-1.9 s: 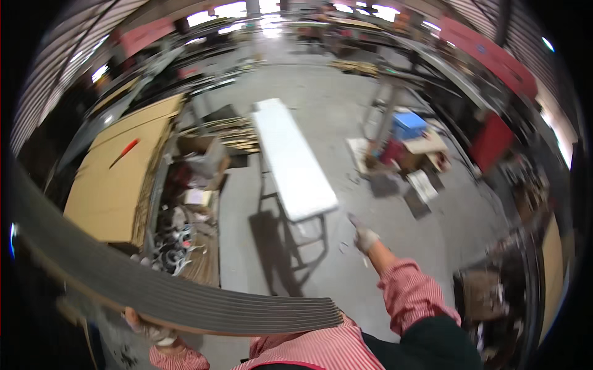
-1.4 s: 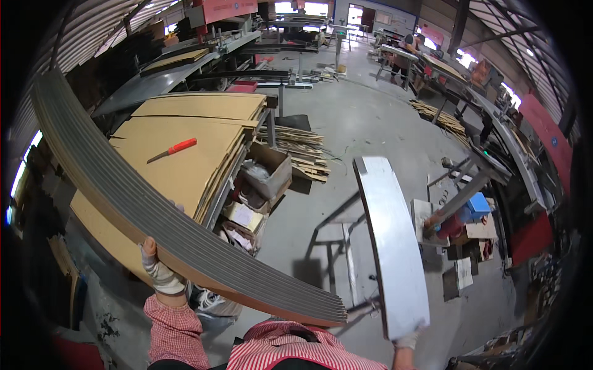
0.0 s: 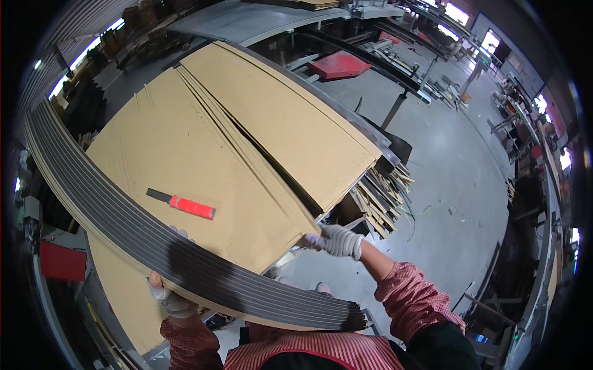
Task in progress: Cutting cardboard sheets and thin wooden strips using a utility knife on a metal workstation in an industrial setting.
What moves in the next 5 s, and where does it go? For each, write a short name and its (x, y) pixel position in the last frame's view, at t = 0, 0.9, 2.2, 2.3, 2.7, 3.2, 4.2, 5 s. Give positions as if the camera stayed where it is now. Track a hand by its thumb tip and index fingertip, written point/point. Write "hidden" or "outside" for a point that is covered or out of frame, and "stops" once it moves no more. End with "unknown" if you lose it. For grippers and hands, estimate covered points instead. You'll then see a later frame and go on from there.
bundle of long cardboard strips: (167, 254) (198, 235) (324, 243) (325, 245) (322, 248) (295, 217) (283, 204) (269, 186)
left hand: (148, 273)/(167, 231) (218, 267)/(222, 226) (340, 286)/(339, 292) (305, 257)/(295, 262) (259, 232)/(259, 232) (301, 273)/(290, 255) (269, 226)/(265, 191) (276, 202)/(276, 171)
right hand: (307, 236)/(313, 237) (298, 243)/(304, 199) (410, 337)/(387, 313) (413, 338)/(391, 316) (413, 338)/(390, 315) (328, 270)/(319, 247) (328, 259)/(317, 247) (344, 242)/(325, 247)

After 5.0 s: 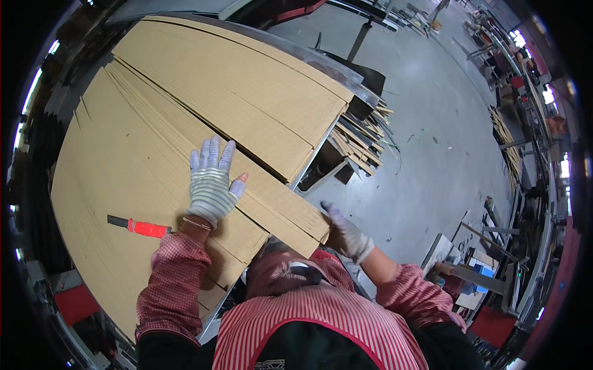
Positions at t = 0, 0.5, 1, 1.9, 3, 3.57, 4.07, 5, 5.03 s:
bundle of long cardboard strips: (227, 162) (204, 134) (184, 127) (222, 157) (225, 151) (252, 174) (290, 197) (288, 209) (289, 207)
wide cardboard sheet: (246, 88) (246, 88) (221, 86) (228, 96) stops
left hand: (240, 177)/(230, 142) (225, 158)/(217, 127) (217, 158)/(189, 137) (237, 175)/(217, 145) (289, 221)/(276, 226) (299, 246)/(299, 228) (305, 235)/(299, 222) (308, 234)/(296, 234) (309, 233)/(297, 232)
right hand: (328, 208)/(308, 212) (315, 190)/(306, 181) (292, 64)/(303, 65) (285, 197)/(275, 195) (278, 190)/(285, 191) (300, 213)/(288, 207) (305, 198)/(299, 186) (287, 201)/(291, 191) (287, 201)/(291, 190)

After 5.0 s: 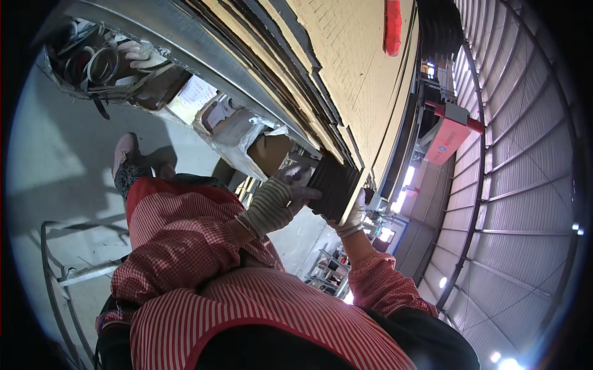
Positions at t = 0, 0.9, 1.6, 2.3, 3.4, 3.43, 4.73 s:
bundle of long cardboard strips: (343, 180) (346, 180) (406, 169) (340, 198) (334, 185) stops
left hand: (306, 202)/(318, 193) (314, 206)/(328, 197) (316, 195)/(305, 164) (379, 202)/(370, 189) (379, 204)/(366, 195) (380, 204)/(366, 195) (374, 196)/(353, 188)
right hand: (369, 186)/(327, 168) (365, 188)/(328, 166) (342, 194)/(317, 166) (330, 235)/(305, 208) (341, 242)/(297, 203) (341, 242)/(296, 204) (339, 240)/(304, 211)

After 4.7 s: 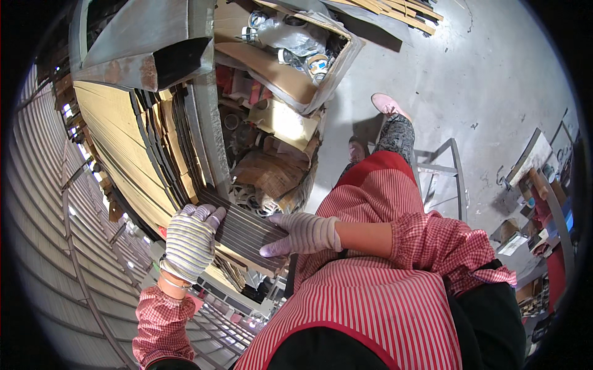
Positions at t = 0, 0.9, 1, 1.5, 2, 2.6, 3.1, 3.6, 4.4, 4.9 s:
bundle of long cardboard strips: (241, 233) (156, 200) (156, 203) (155, 202) (147, 189) stops
red-handled knife: (162, 231) (162, 231) (162, 231) (165, 225) (204, 264) (228, 223) (221, 227) (210, 225) (241, 186) (262, 176)
left hand: (209, 233)/(222, 209) (227, 223)/(192, 215) (227, 223)/(192, 215) (169, 212)/(160, 216) (224, 274)/(198, 262) (181, 168)/(152, 160) stops
right hand: (262, 255)/(268, 232) (231, 238)/(239, 196) (232, 239)/(242, 202) (232, 193)/(225, 192) (235, 274)/(247, 235) (250, 242)/(278, 220) (240, 236)/(262, 225) (234, 230)/(250, 227) (267, 201)/(283, 190) (279, 181)/(290, 172)

